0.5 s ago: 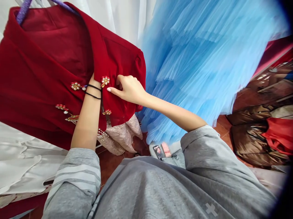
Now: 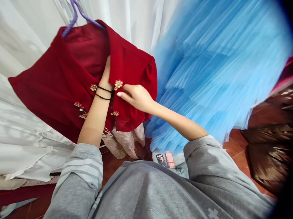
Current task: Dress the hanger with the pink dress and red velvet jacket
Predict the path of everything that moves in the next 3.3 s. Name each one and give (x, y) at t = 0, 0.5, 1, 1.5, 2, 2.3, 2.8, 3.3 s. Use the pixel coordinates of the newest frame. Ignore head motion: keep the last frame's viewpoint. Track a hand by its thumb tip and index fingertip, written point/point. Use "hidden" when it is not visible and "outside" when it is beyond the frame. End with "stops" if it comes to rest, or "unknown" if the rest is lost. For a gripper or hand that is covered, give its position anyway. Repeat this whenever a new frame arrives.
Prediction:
red velvet jacket: (89, 76) (104, 88) (84, 105) (97, 110) (105, 89) (108, 85) (110, 92) (108, 92)
right hand: (120, 88)/(123, 90) (154, 60)/(153, 53) (129, 45)/(128, 35) (112, 58)/(116, 43) (129, 104)/(127, 98) (129, 114)/(127, 109) (96, 118)/(89, 104) (140, 118)/(140, 120)

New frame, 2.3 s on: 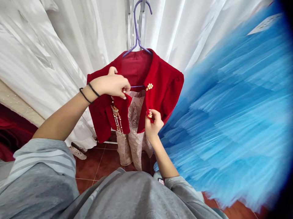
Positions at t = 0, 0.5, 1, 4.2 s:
red velvet jacket: (140, 88) (138, 94) (136, 95) (125, 150)
left hand: (131, 96)/(125, 94) (143, 88)/(137, 84) (139, 88)/(138, 85) (90, 87)/(84, 78)
right hand: (146, 115)/(146, 111) (120, 111)/(120, 99) (154, 127)/(153, 129) (172, 105)/(170, 106)

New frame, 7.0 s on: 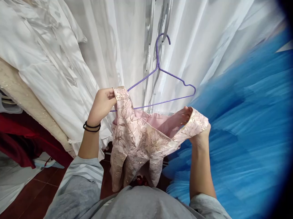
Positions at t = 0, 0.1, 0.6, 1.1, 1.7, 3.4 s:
red velvet jacket: (140, 181) (140, 181) (140, 181) (140, 181) (140, 181) (129, 178)
pink brocade dress: (142, 146) (142, 142) (159, 134) (156, 133) (152, 135) (149, 140)
left hand: (127, 95)/(124, 97) (129, 93)/(125, 99) (125, 93)/(123, 92) (122, 94)/(123, 90) (124, 86)/(123, 88) (128, 154)/(129, 153)
right hand: (190, 115)/(187, 109) (185, 118)/(188, 112) (215, 91)/(211, 89) (191, 97)/(193, 98) (188, 83)/(188, 88) (133, 178)/(132, 149)

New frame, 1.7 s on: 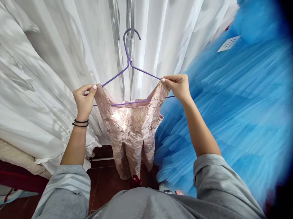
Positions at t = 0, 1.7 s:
red velvet jacket: (136, 181) (112, 187)
left hand: (96, 86)/(97, 88) (114, 157)/(115, 155)
right hand: (160, 79)/(161, 83) (122, 180)/(117, 151)

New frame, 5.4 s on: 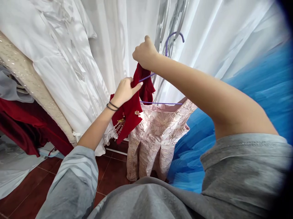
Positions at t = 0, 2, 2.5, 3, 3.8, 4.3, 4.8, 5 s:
red velvet jacket: (130, 109) (153, 94) (153, 97) (146, 103) (156, 112) stops
pink brocade dress: (151, 137) (151, 137) (160, 137) (152, 153) (157, 164) stops
purple hanger: (166, 52) (166, 64) (163, 66) (162, 65) (166, 64) stops
left hand: (140, 83)/(135, 86) (167, 91)/(166, 87) (187, 92)/(183, 97) (183, 84)/(183, 94) (154, 85)/(152, 75) (144, 83)/(135, 92) (150, 80)/(147, 79) (156, 79)/(148, 83)
right hand: (143, 59)/(143, 60) (204, 71)/(204, 73) (258, 72)/(249, 68) unknown

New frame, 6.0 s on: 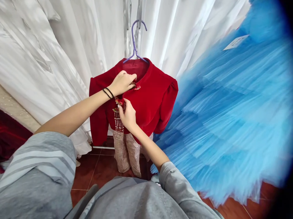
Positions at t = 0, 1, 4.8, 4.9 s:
red velvet jacket: (135, 100) (133, 101) (125, 176) (125, 176)
pink brocade dress: (129, 146) (129, 146) (131, 122) (131, 123)
left hand: (135, 84)/(136, 82) (130, 90)/(131, 88) (97, 76)/(97, 85) (91, 76)/(94, 84)
right hand: (120, 107)/(122, 100) (148, 131)/(148, 132) (170, 76)/(168, 83) (172, 76)/(171, 84)

